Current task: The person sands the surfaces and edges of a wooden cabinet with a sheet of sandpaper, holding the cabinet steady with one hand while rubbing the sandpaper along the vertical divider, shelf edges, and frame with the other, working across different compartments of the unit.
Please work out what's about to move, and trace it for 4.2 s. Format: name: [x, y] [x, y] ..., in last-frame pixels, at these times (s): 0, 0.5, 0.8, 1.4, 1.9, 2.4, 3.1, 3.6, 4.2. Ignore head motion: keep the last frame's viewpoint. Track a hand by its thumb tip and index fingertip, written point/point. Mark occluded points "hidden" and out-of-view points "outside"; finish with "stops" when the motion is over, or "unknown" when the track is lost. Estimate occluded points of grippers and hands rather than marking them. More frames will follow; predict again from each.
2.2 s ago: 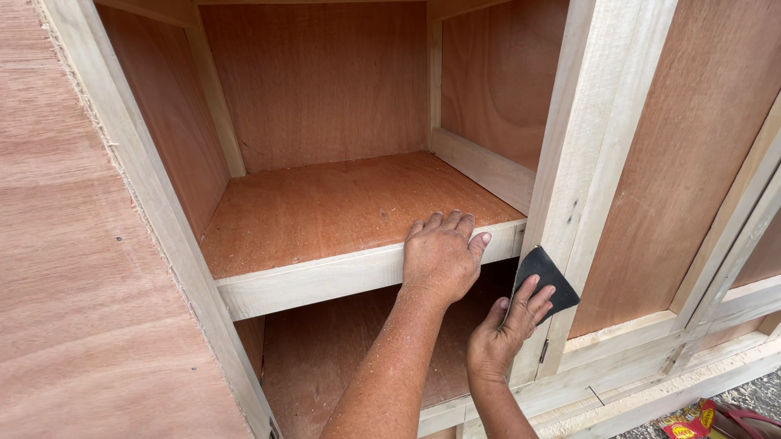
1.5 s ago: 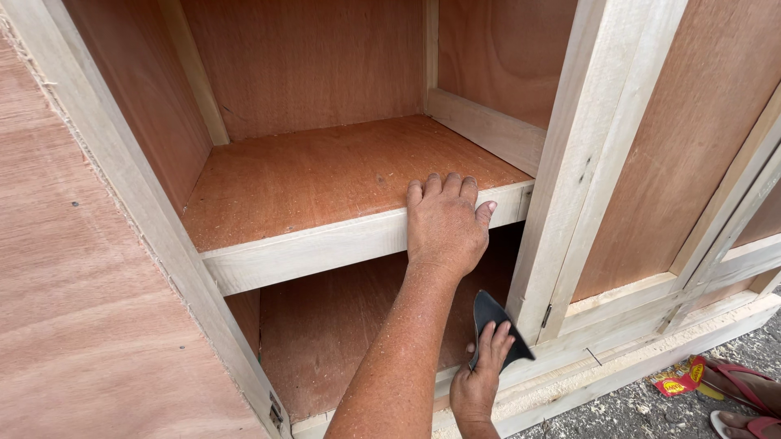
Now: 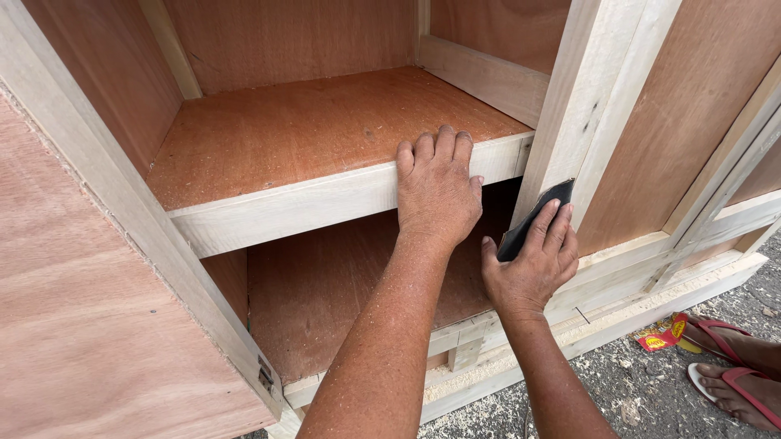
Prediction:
dark gray sandpaper sheet: [535, 221] [495, 310] [500, 320] [493, 324] [501, 320] [525, 312] [527, 311] [539, 306] [530, 311]
left hand: [484, 175]/[464, 122] [474, 181]/[463, 123] [476, 182]/[466, 123] [473, 179]/[466, 121] [471, 183]/[464, 125] [473, 182]/[464, 125] [471, 180]/[466, 124] [471, 181]/[469, 124] [463, 177]/[467, 122]
right hand: [494, 230]/[562, 189] [476, 311]/[529, 288] [478, 319]/[530, 303] [481, 316]/[522, 292] [483, 318]/[530, 295] [496, 314]/[540, 299] [508, 314]/[552, 286] [511, 315]/[557, 293] [516, 304]/[557, 273]

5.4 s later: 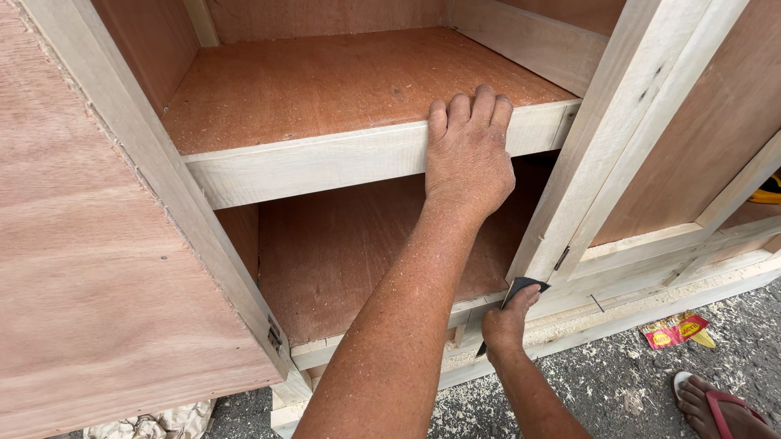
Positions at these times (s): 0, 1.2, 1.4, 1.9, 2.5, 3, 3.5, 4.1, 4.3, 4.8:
dark gray sandpaper sheet: [512, 305] [570, 295] [604, 192] [630, 144] [641, 124] [630, 165] [619, 178] [624, 162] [705, 21] outside
left hand: [492, 146]/[506, 85] [486, 149]/[498, 87] [487, 151]/[496, 89] [512, 146]/[489, 90] [528, 146]/[512, 81] [523, 149]/[507, 88] stops
right hand: [500, 304]/[548, 276] [581, 282]/[602, 274] [613, 164]/[649, 149] [608, 145]/[652, 112] [625, 136]/[661, 102] [632, 153]/[653, 120] [616, 168]/[645, 136] [616, 142]/[655, 103] [706, 1]/outside outside

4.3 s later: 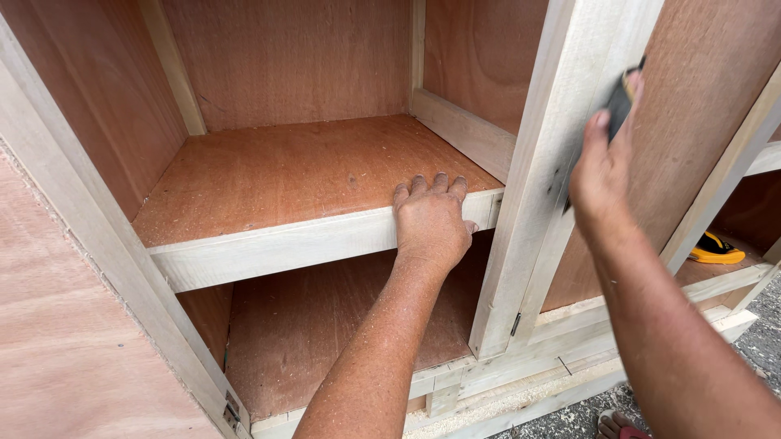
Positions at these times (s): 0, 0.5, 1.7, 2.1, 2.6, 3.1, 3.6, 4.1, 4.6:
dark gray sandpaper sheet: [613, 122] [619, 99] [619, 88] [650, 23] [612, 132] [584, 204] [561, 249] [557, 274] [565, 299]
left hand: [475, 226]/[460, 175] [477, 225]/[460, 175] [577, 58]/[521, 16] [581, 59]/[525, 13] [579, 62]/[525, 26] [581, 54]/[528, 20] [569, 83]/[525, 46] [571, 85]/[523, 50] [564, 86]/[515, 54]
right hand: [607, 110]/[642, 82] [599, 110]/[640, 70] [605, 61]/[649, 5] [629, 3]/outside [605, 111]/[622, 84] [580, 188]/[582, 174] [551, 229]/[574, 200] [554, 238]/[559, 221] [570, 256]/[548, 260]

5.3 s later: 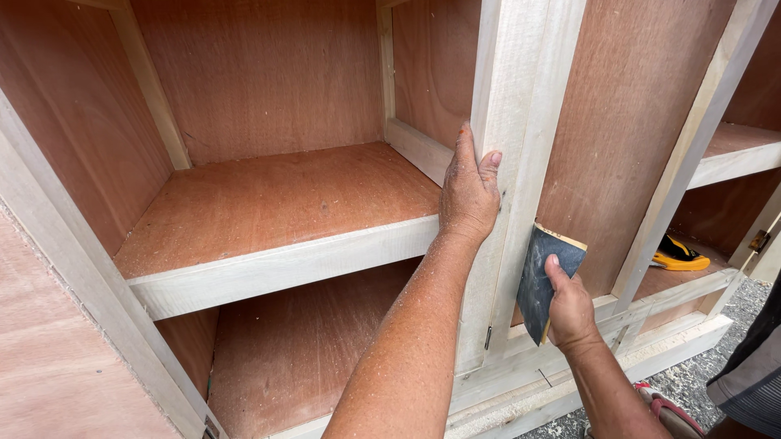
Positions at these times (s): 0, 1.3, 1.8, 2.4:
dark gray sandpaper sheet: [545, 280] [592, 96] [603, 46] [535, 227]
left hand: [510, 121]/[467, 85] [521, 176]/[478, 137] [520, 174]/[482, 130] [490, 157]/[482, 144]
right hand: [550, 264]/[530, 271] [596, 83]/[566, 95] [609, 13]/[586, 32] [501, 243]/[522, 206]

